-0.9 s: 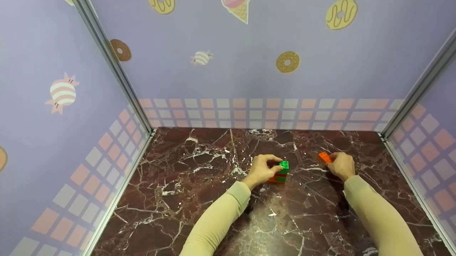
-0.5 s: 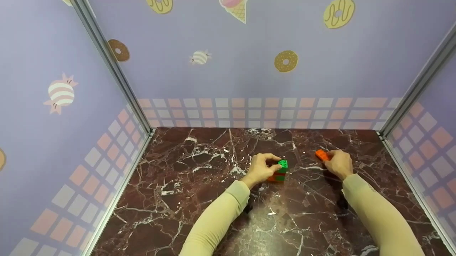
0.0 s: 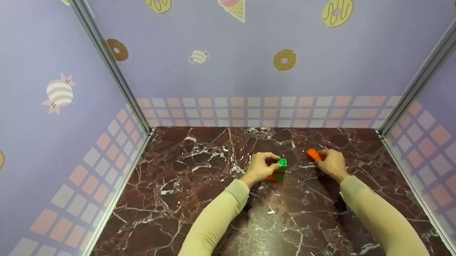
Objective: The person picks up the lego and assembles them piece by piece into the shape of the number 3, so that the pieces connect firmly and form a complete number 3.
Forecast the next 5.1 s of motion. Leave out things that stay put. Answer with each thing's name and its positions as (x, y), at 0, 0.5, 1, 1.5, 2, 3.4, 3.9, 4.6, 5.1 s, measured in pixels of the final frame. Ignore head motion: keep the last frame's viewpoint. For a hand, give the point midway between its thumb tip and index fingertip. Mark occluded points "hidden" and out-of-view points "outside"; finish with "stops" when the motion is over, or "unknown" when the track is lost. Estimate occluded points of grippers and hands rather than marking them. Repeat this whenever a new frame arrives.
flat orange lego brick: (313, 154) (310, 154) (306, 153) (300, 152) (295, 153) (281, 157) (278, 157) stops
right hand: (314, 153) (310, 152) (306, 152) (301, 152) (296, 152) (282, 156) stops

